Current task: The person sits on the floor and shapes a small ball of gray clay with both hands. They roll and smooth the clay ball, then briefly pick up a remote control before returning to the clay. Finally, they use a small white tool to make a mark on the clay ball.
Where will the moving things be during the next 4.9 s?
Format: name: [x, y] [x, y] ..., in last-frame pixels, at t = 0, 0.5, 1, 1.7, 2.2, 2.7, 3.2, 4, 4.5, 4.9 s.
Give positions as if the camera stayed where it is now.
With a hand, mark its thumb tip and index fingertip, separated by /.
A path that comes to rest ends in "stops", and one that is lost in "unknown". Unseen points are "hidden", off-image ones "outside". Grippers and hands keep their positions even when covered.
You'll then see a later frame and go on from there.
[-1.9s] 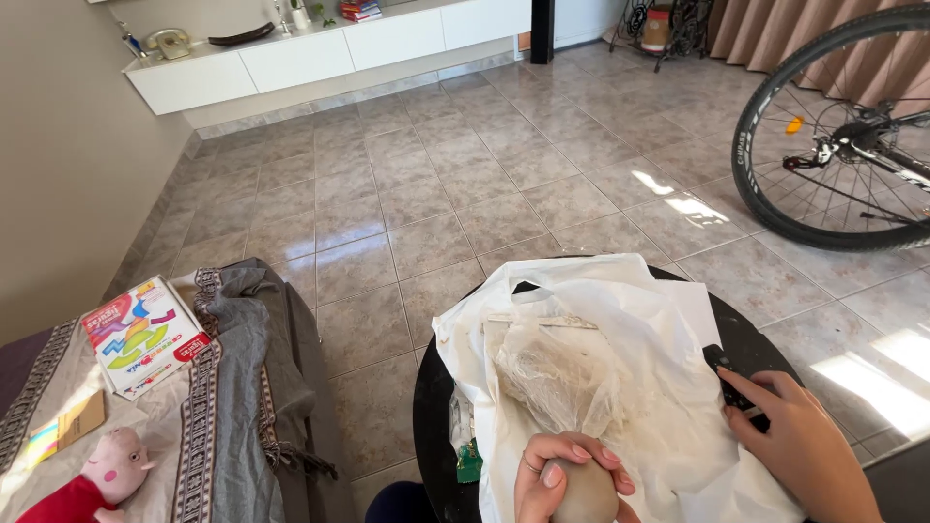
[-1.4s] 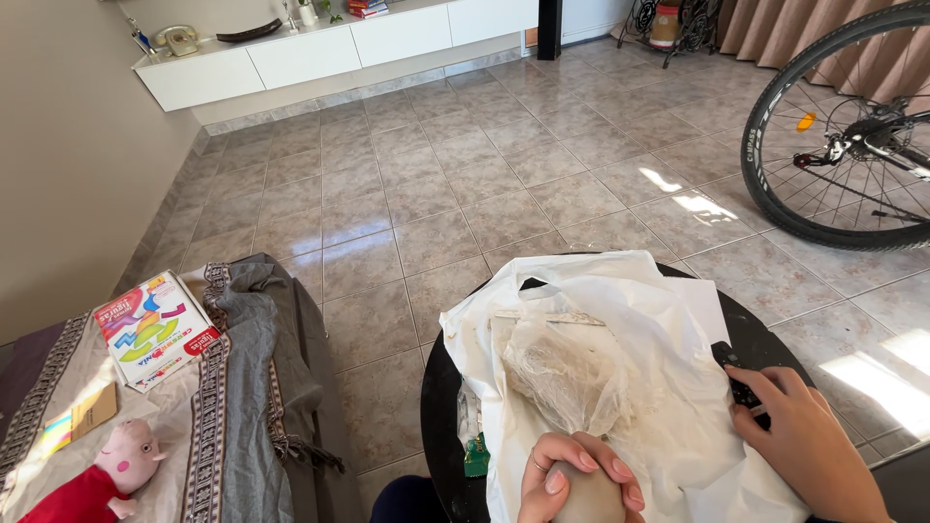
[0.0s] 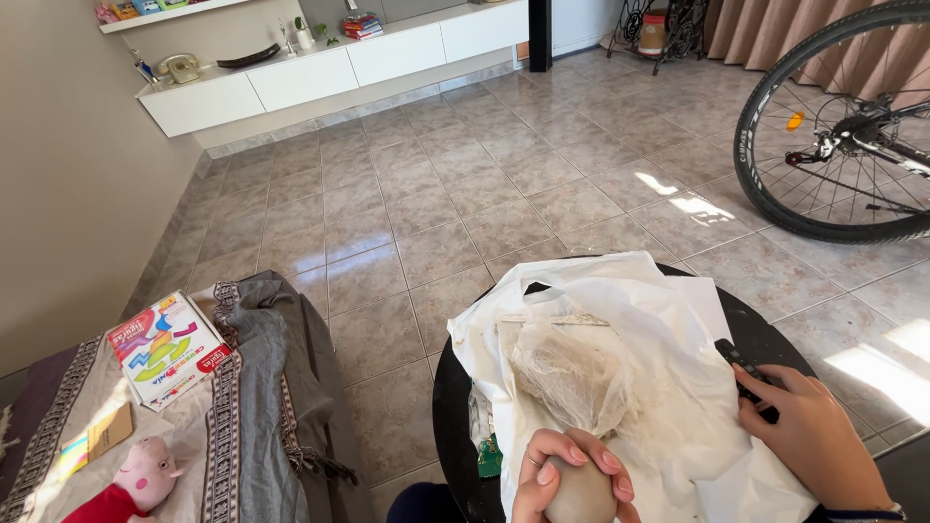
gray clay ball: [580, 493] [586, 494] [591, 476] [576, 466] [575, 466] [580, 449] [581, 474] outside [572, 513] outside
black remote control: [754, 388] [753, 390] [752, 390] [747, 390] [750, 392] [746, 410] stops
left hand: [549, 461]/[575, 461] [557, 463]/[582, 460] [563, 436]/[586, 433] [546, 432]/[570, 428] [544, 430]/[567, 426] [534, 433]/[559, 402] [559, 492]/[538, 441] outside [495, 476]/[547, 471] [577, 504]/[564, 453]
right hand: [736, 404]/[735, 372] [738, 408]/[736, 369] [743, 414]/[729, 364] [739, 410]/[728, 363] [735, 415]/[737, 377] [795, 438]/[771, 370] [742, 426]/[667, 369] outside outside/[632, 490] outside/[602, 452]

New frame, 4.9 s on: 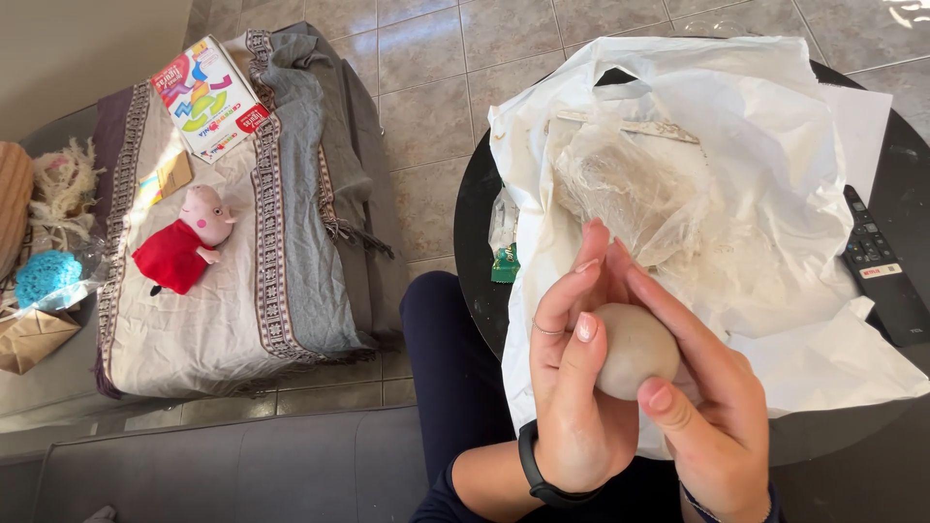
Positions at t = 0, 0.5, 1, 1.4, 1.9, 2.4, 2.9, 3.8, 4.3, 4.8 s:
gray clay ball: [632, 352] [618, 349] [629, 331] [627, 324] [605, 323] [677, 348] [670, 360] [654, 330] [707, 318] [710, 323]
left hand: [591, 323]/[592, 267] [568, 311]/[599, 269] [577, 305]/[601, 279] [570, 310]/[606, 266] [605, 368]/[558, 250] [690, 415]/[665, 296] [684, 403]/[671, 299] [600, 310]/[586, 223] [693, 357]/[639, 233] [651, 310]/[641, 244]
right hand: [647, 384]/[642, 277] [649, 378]/[625, 263] [604, 387]/[619, 330] [611, 365]/[657, 324] [630, 374]/[669, 338] [781, 431]/[720, 382] [653, 422]/[707, 298] [649, 398]/[672, 289] [790, 354]/[710, 240] [802, 326]/[693, 251]

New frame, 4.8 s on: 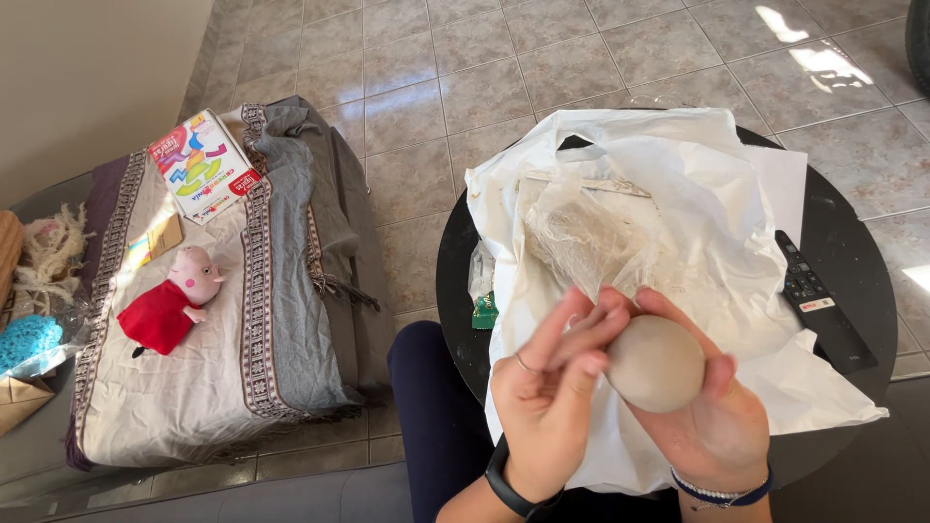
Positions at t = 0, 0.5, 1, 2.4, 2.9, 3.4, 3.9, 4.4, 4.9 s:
gray clay ball: [655, 363] [700, 358] [766, 422] [644, 456] [623, 475] [777, 493] [603, 414] [685, 487] [697, 494]
left hand: [602, 353]/[590, 294] [724, 413]/[709, 318] [707, 435]/[727, 392] [544, 387]/[620, 340] [486, 438]/[546, 345] outside/[814, 451] [529, 370]/[598, 362] [666, 485]/[723, 385] outside
right hand: [732, 363]/[640, 299] [744, 316]/[706, 301] [882, 348]/[814, 412] [819, 460]/[802, 378] [675, 449]/[619, 371] outside [801, 423]/[749, 325] [803, 465]/[767, 345] [806, 436]/[798, 348]

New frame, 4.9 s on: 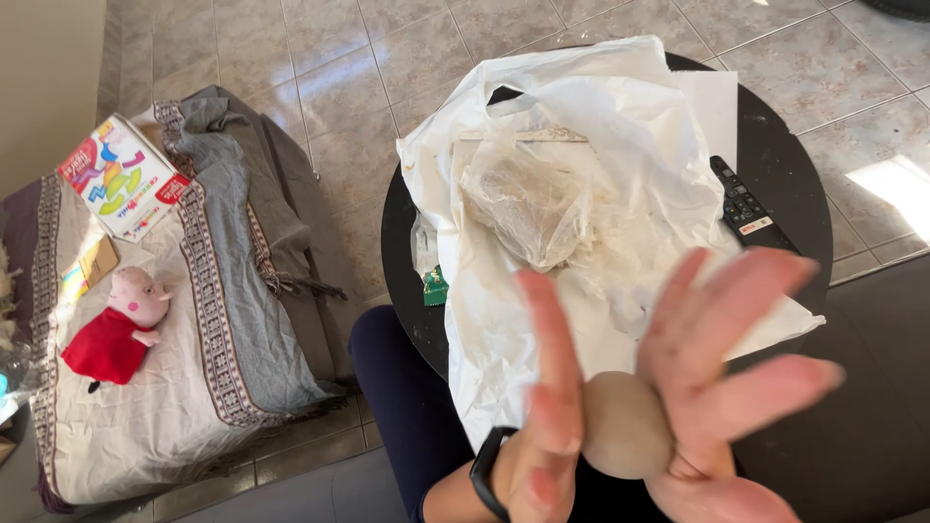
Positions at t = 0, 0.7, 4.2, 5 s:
gray clay ball: [625, 426] [543, 374] hidden hidden
black remote control: [754, 222] [754, 222] [859, 178] [829, 177]
left hand: outside/[877, 384] [506, 311]/[537, 326] unknown
right hand: [734, 348]/[717, 264] [795, 211]/[818, 175] [826, 217]/[857, 199] [802, 212]/[838, 189]

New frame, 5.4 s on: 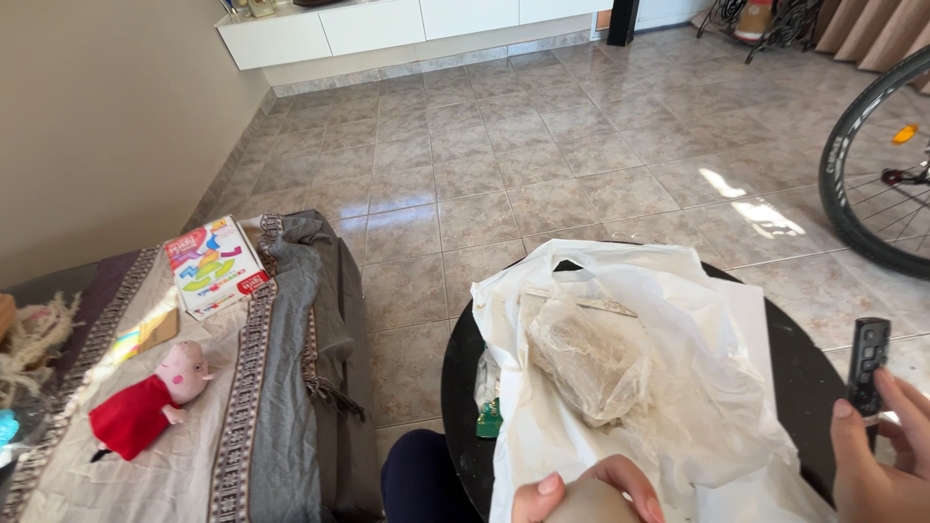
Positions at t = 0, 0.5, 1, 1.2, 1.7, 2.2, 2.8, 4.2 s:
gray clay ball: [591, 507] [585, 496] [584, 495] [585, 494] [583, 493] [575, 487] stops
black remote control: [865, 381] [867, 374] [854, 378] [852, 379] [892, 378] [881, 379] [871, 377] [817, 400]
left hand: [555, 479]/[636, 510] [549, 448]/[623, 483] [545, 448]/[622, 477] [547, 447]/[623, 477] [547, 446]/[620, 471] [538, 441]/[608, 459] stops
right hand: [842, 412]/[876, 395] [844, 404]/[877, 388] [839, 404]/[865, 386] [840, 405]/[867, 385] [866, 411]/[906, 392] [863, 405]/[900, 387] [856, 406]/[888, 388] [790, 402]/[812, 367]

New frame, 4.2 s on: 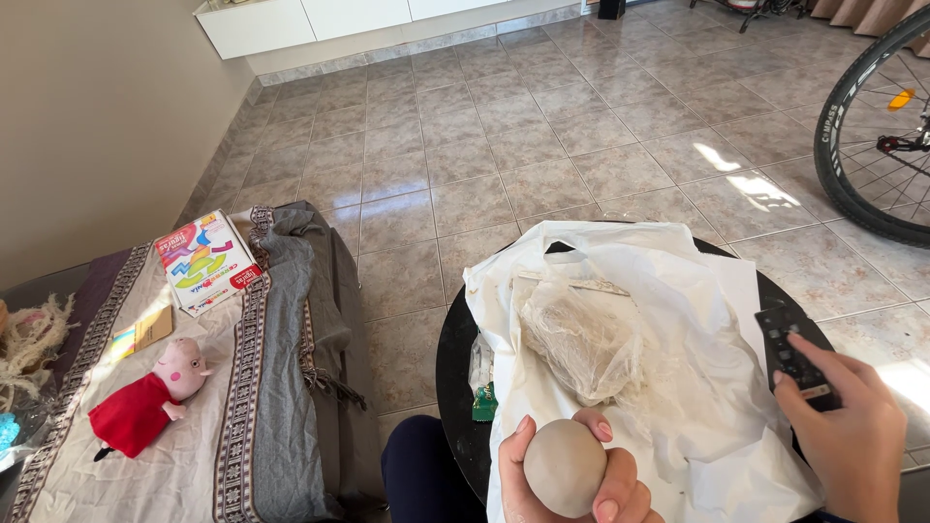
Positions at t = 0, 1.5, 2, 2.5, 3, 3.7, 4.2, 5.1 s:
gray clay ball: [564, 466] [578, 509] [676, 452] [649, 448] [655, 455] [642, 471] [557, 475] [560, 492]
black remote control: [806, 375] [812, 388] [812, 388] [812, 388] [812, 388] [812, 388] [812, 388] [776, 394]
left hand: [526, 422]/[595, 434] [543, 452]/[570, 393] [626, 457]/[652, 396] [643, 480]/[603, 390] [617, 483]/[609, 403] [630, 513]/[612, 452] [529, 458]/[522, 442] [564, 502]/[551, 457]
right hand: [780, 377]/[803, 342] [699, 432]/[691, 395] [643, 490]/[687, 411] [662, 499]/[686, 414] [662, 514]/[655, 514] [678, 506]/[683, 446] [855, 422]/[856, 407] [777, 384]/[776, 375]

